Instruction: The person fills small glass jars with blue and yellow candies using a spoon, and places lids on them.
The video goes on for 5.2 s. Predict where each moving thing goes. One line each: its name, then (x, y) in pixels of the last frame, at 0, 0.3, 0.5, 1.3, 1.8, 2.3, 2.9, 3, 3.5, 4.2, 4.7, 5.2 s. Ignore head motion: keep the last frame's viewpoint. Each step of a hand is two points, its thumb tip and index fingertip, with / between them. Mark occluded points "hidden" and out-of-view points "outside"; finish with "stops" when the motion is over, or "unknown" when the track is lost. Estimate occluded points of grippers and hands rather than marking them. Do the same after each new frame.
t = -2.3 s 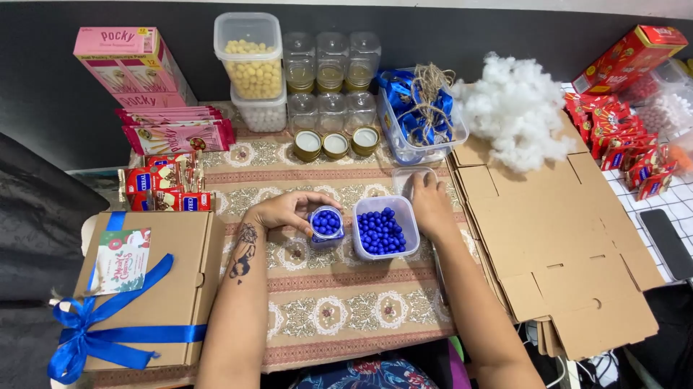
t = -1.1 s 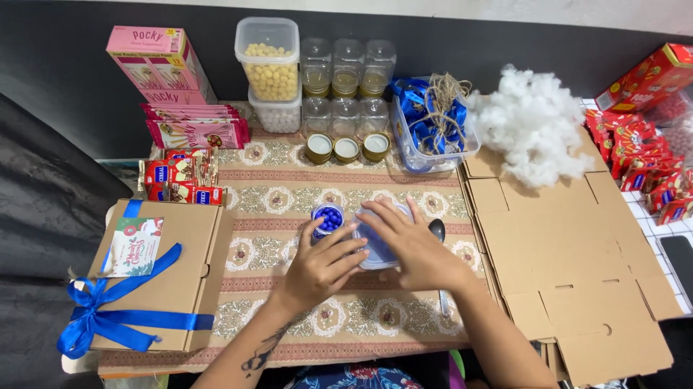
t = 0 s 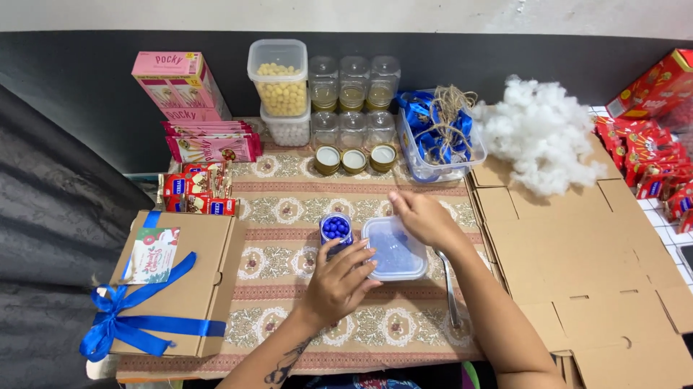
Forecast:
small jar of blue candies: (336, 230) (336, 230) (336, 230) (326, 258) (325, 261) (334, 262) (363, 266) (372, 264) stops
plastic tub of blue candies: (394, 252) (393, 251) (394, 253) (338, 198) (277, 160) stops
clear plastic lid of blue candy tub: (394, 247) (393, 248) (394, 248) (337, 190) (275, 149) stops
gold jar lid: (353, 162) (353, 162) (353, 162) (353, 162) (353, 162) (352, 160) (377, 208) (380, 215) (376, 216) (384, 211) stops
white round seal liner: (353, 159) (353, 159) (353, 159) (353, 159) (353, 159) (364, 181) (377, 207) (380, 214) (377, 216) (388, 229) (373, 255) (373, 255)
left hand: (380, 283)/(376, 265) (379, 283)/(378, 266) (382, 292)/(364, 255) (336, 288)/(322, 247) (332, 279)/(320, 243) (341, 279)/(329, 244) (366, 295)/(356, 255) (374, 294)/(364, 252) (364, 236)/(373, 203) (364, 262)/(381, 218) (363, 270)/(378, 239) (371, 272)/(392, 229)
right hand: (388, 195)/(387, 209) (389, 195)/(387, 213) (393, 199)/(395, 203) (344, 226)/(330, 190) (273, 189)/(265, 146) (328, 163)/(327, 161) (388, 216)/(390, 218) (390, 228)/(392, 226) (386, 220)/(383, 220) (389, 234)/(389, 237) (379, 256)/(382, 257) (389, 219)/(390, 211)

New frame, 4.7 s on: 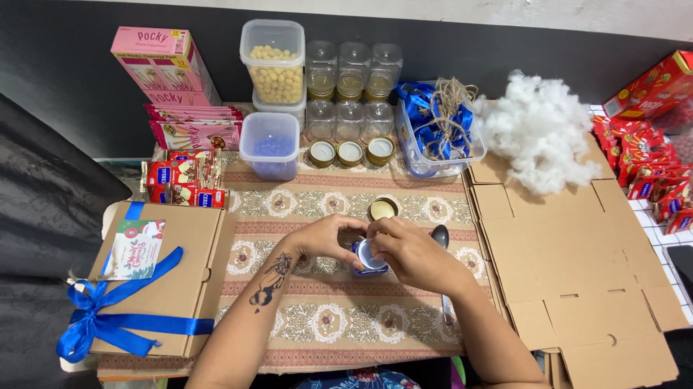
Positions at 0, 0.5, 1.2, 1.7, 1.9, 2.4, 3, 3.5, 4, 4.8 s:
small jar of blue candies: (368, 261) (369, 261) (365, 249) (364, 246) (364, 249) (367, 249) (359, 240) (358, 234) (357, 238) (360, 243)
gold jar lid: (382, 210) (382, 210) (382, 210) (382, 210) (382, 210) (382, 210) (382, 210) (384, 217) (364, 231) (367, 234)
white round seal liner: (370, 254) (371, 255) (366, 241) (365, 237) (365, 241) (368, 242) (360, 234) (359, 226) hidden hidden
left hand: (361, 270)/(376, 237) (370, 273)/(391, 227) (380, 250)/(387, 225) (379, 252)/(384, 227) (366, 228)/(383, 224) (359, 226)/(375, 223) (370, 245)/(374, 226) (368, 256)/(364, 214) (369, 265)/(364, 220) (367, 266)/(366, 219)
right hand: (377, 255)/(380, 256) (390, 218)/(391, 209) (382, 226)/(378, 211) (381, 224)/(379, 211) (383, 226)/(381, 212) (382, 227)/(384, 211) (398, 212)/(392, 192) (385, 239)/(375, 193) (364, 248)/(351, 216) (362, 256)/(355, 221)

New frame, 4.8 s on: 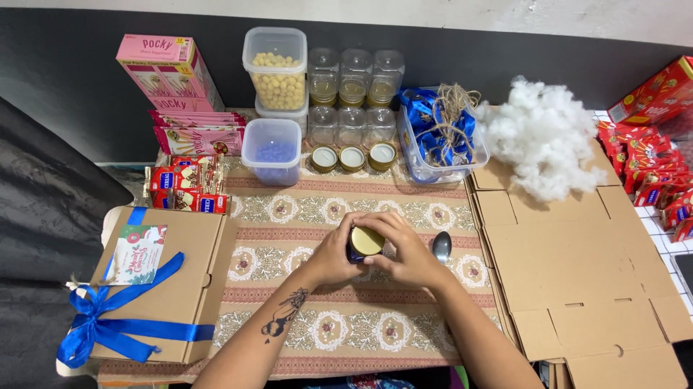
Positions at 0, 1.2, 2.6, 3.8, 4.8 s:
small jar of blue candies: (361, 249) (345, 242) (350, 236) (379, 221) (379, 221)
gold jar lid: (367, 240) (364, 237) (366, 233) (421, 189) (421, 189)
small clear jar: (388, 71) (388, 71) (388, 71) (388, 71) (387, 155)
left hand: (367, 272)/(367, 224) (367, 269)/(363, 224) (365, 260)/(360, 227) (337, 226)/(322, 197) (358, 227)/(347, 197)
right hand: (362, 262)/(355, 226) (359, 256)/(352, 223) (352, 251)/(361, 216) (401, 123)/(409, 96) (391, 166)/(407, 129)

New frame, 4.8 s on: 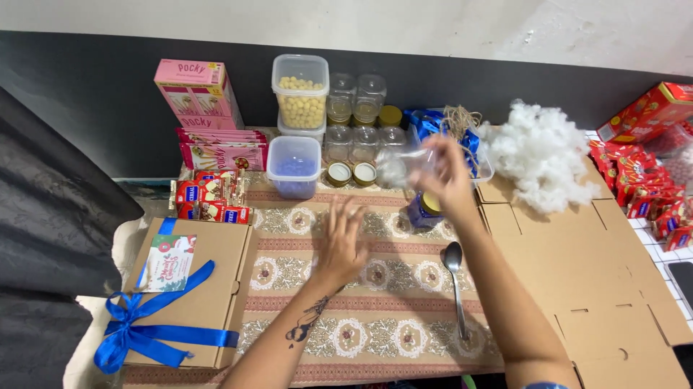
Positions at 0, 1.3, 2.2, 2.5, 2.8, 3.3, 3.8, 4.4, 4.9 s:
small clear jar: (405, 168) (346, 245) (365, 278) (371, 284) stops
plastic tub of yellow candies: (301, 94) (301, 94) (369, 169) (378, 222) (372, 220) (363, 221) stops
clear plastic lid of yellow candy tub: (300, 75) (300, 75) (374, 150) (382, 210) (374, 215) (367, 213) (372, 216) stops
left hand: (378, 235)/(366, 207) (346, 275)/(345, 231) (357, 315)/(362, 268) (346, 258)/(342, 245) (372, 259)/(346, 201) (376, 257)/(354, 200) (378, 258)/(354, 202) (375, 256)/(347, 201) (374, 253)/(343, 201)
right hand: (410, 177)/(423, 144) (354, 130)/(351, 112) (400, 173)/(399, 172) (398, 234)/(402, 233) (386, 244)/(396, 238) (338, 222)/(350, 190) (365, 198)/(352, 180) (370, 192)/(393, 199) (350, 192)/(384, 194)

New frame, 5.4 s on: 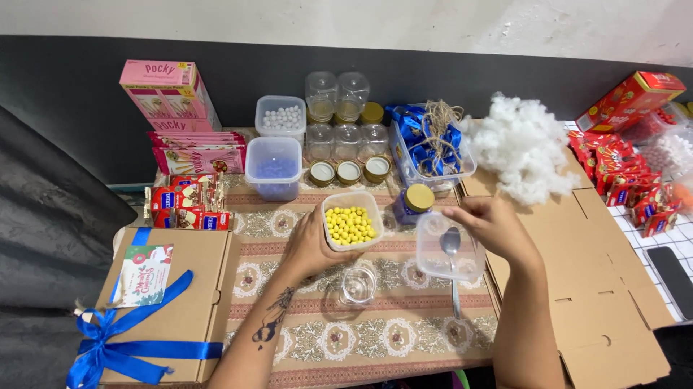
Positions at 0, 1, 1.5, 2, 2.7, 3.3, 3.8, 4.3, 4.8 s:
small clear jar: (357, 286) (357, 286) (357, 286) (356, 287) (351, 277) (352, 276) (353, 272) stops
plastic tub of yellow candies: (351, 223) (359, 223) (366, 222) stops
clear plastic lid of yellow candy tub: (449, 247) (407, 265) stops
metal spoon: (454, 270) (455, 270) (471, 257) (430, 214) (416, 210) (409, 206) (414, 205) (418, 225) (403, 212)
left hand: (359, 262)/(327, 206) (336, 257)/(331, 207) (321, 245)/(329, 207) (355, 329)/(355, 264) (344, 307)/(344, 260) (352, 310)/(341, 260) (354, 306)/(341, 260) (354, 298)/(340, 257) (357, 297)/(341, 260)
right hand: (447, 215)/(466, 234) (442, 253)/(444, 241) (458, 264)/(461, 260) (421, 215)/(407, 208) (412, 210)/(397, 210) (422, 198)/(403, 204) (438, 191)/(423, 197) (444, 233)/(423, 230) (418, 201)/(403, 210)

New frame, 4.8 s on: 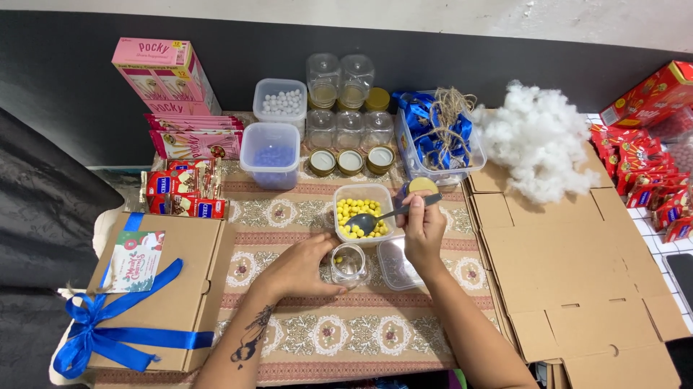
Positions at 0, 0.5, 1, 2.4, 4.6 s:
metal spoon: (391, 213) (407, 208) (397, 239) (398, 235) (388, 217)
left hand: (348, 295)/(335, 254) (350, 294)/(337, 248) (349, 294)/(338, 249) (345, 298)/(336, 248) (328, 286)/(332, 253)
right hand: (417, 197)/(402, 205) (444, 191)/(428, 196) (430, 244)/(411, 241) (431, 233)/(410, 233) unknown

